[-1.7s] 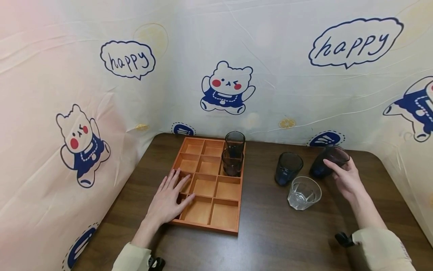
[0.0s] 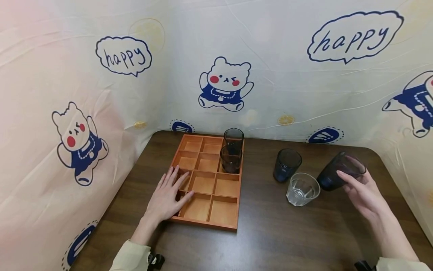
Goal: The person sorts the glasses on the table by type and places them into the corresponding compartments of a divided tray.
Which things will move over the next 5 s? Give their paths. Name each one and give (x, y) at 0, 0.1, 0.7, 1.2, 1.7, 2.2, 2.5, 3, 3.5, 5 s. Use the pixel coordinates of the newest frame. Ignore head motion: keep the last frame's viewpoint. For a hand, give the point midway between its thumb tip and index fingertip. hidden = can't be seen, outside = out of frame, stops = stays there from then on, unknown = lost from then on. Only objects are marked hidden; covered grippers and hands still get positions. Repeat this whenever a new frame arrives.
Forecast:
dark tinted glass tumbler: (340, 171) (342, 171) (340, 165) (327, 162) (313, 161) (298, 162) (283, 167) (262, 173) (256, 174) (238, 176)
right hand: (339, 166) (340, 166) (337, 160) (327, 155) (310, 155) (293, 158) (277, 161) (255, 167) (247, 169) (228, 174)

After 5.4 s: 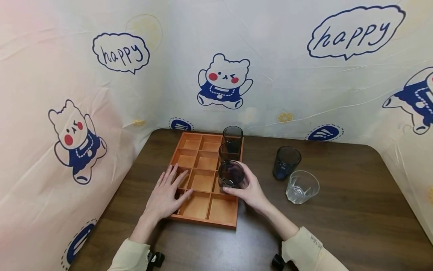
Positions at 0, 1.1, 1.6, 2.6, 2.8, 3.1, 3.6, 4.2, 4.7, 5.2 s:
right hand: (221, 176) (219, 177) (220, 176) (251, 178) (266, 174) (286, 164) (289, 158) (283, 155) stops

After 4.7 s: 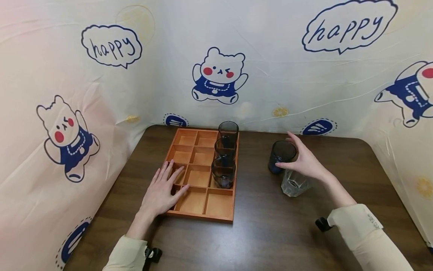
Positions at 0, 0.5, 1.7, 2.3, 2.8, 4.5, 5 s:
dark tinted glass tumbler: (282, 157) (282, 157) (283, 153) (289, 143) (284, 138) (250, 180) (244, 185)
right hand: (277, 148) (278, 148) (281, 145) (288, 136) (283, 130) (243, 169) (237, 174)

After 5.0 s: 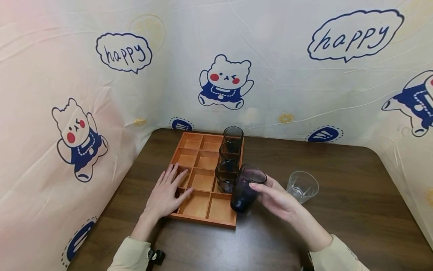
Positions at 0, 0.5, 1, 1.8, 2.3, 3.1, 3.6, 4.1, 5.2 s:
dark tinted glass tumbler: (248, 189) (241, 195) (236, 198) (226, 202) stops
right hand: (241, 179) (235, 189) (228, 195) (215, 203) (212, 204) (212, 203) (223, 202) (239, 206) (282, 221)

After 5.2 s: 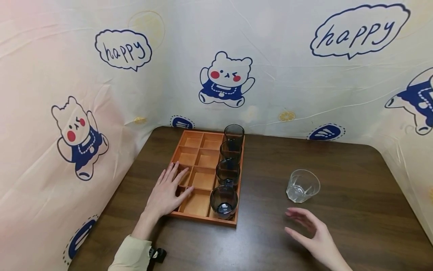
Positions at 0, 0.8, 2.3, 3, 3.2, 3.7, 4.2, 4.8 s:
clear faceted glass: (302, 186) (302, 186) (302, 186) (296, 179) (293, 174) (283, 169) (277, 165) (269, 158)
right hand: (283, 220) (311, 209) (296, 185) (290, 178) (288, 174) (280, 167) (275, 162) (267, 154)

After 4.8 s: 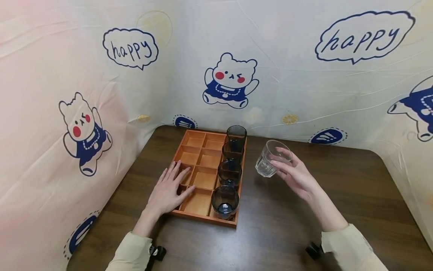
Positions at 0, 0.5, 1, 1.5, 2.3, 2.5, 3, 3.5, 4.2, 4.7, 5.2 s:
clear faceted glass: (272, 159) (267, 153) (262, 147) (259, 140) (249, 125) (244, 126) (230, 125) (224, 124) (217, 124) (213, 127) (209, 130)
right hand: (269, 156) (264, 148) (259, 140) (256, 133) (246, 120) (241, 119) (226, 118) (222, 118) (213, 118) (208, 122) (203, 127)

